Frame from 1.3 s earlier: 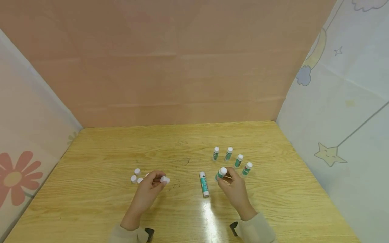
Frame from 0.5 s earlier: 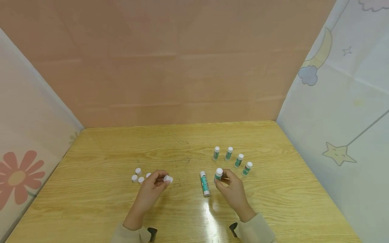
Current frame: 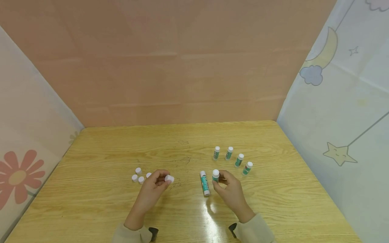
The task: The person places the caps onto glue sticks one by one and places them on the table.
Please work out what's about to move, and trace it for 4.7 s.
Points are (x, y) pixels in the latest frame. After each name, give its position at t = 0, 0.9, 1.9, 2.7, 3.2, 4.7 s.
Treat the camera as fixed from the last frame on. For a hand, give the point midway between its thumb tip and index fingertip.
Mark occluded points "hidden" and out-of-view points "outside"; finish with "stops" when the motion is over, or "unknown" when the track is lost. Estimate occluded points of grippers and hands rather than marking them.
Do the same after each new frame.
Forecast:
white glue stick cap: (170, 179) (174, 179) (178, 181) (182, 181) hidden (188, 185)
green and white glue stick: (216, 176) (210, 180) (206, 184) (204, 187) (202, 187) (200, 193)
left hand: (172, 180) (176, 181) (181, 183) (184, 183) unknown
right hand: (216, 181) (211, 184) (206, 188) (204, 190) (203, 192) (199, 197)

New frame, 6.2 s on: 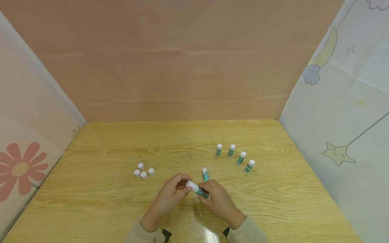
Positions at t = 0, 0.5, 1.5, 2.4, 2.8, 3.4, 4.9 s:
green and white glue stick: (202, 192) (200, 192) (200, 194) (198, 194) (197, 195) (194, 194) (195, 188)
left hand: (195, 187) (195, 187) (195, 190) (194, 191) (193, 190) (191, 189) (186, 187)

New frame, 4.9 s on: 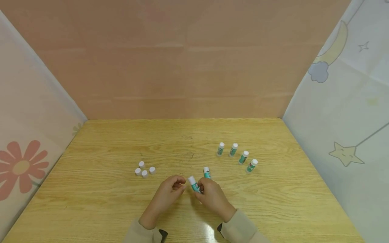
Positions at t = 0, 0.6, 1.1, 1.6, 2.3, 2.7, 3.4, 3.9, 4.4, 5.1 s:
left hand: (188, 187) (186, 186) (183, 185) (178, 184) (168, 178) (163, 176) (158, 173) (156, 171) (155, 169) (153, 169)

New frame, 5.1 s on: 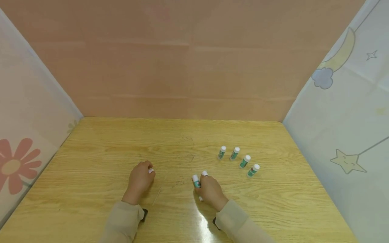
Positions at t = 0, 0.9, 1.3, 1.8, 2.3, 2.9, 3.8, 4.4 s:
green and white glue stick: (205, 174) (205, 174) (205, 174) (205, 174) (205, 174) (208, 179) (210, 183) (210, 183)
right hand: (199, 193) (199, 192) (199, 192) (199, 191) (200, 190) (208, 184) (223, 179) (235, 181)

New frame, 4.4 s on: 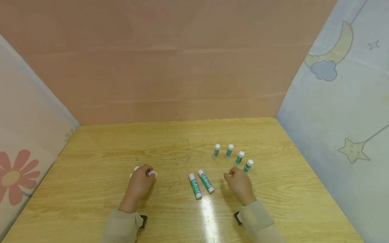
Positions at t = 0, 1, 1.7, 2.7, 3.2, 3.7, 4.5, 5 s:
white glue stick cap: (153, 173) (158, 172) (162, 172) (166, 173) stops
green and white glue stick: (248, 166) (248, 166) (248, 166) (249, 165) (250, 165) (252, 162) (245, 157) (238, 157)
left hand: (155, 174) (160, 171) (164, 172) (168, 174) stops
right hand: (231, 177) (248, 176) (253, 174) (253, 169) (253, 169) (256, 164) (248, 160) (240, 160)

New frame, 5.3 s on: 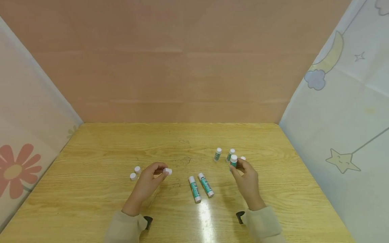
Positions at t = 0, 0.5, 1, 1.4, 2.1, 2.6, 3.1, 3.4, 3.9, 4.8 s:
white glue stick cap: (168, 171) (169, 171) (171, 171) (173, 171) (177, 172) (179, 173) (182, 174) (183, 173) (184, 174) hidden
green and white glue stick: (233, 162) (227, 164) (220, 167) (218, 168) (217, 171) (213, 173) (210, 174) (208, 175) (205, 177) (202, 180)
left hand: (170, 172) (171, 172) (173, 172) (176, 172) (180, 173) (181, 174) (184, 175) stops
right hand: (236, 166) (229, 168) (222, 171) (220, 173) (218, 174) (214, 176) (210, 178) (208, 179) (205, 180) (201, 182)

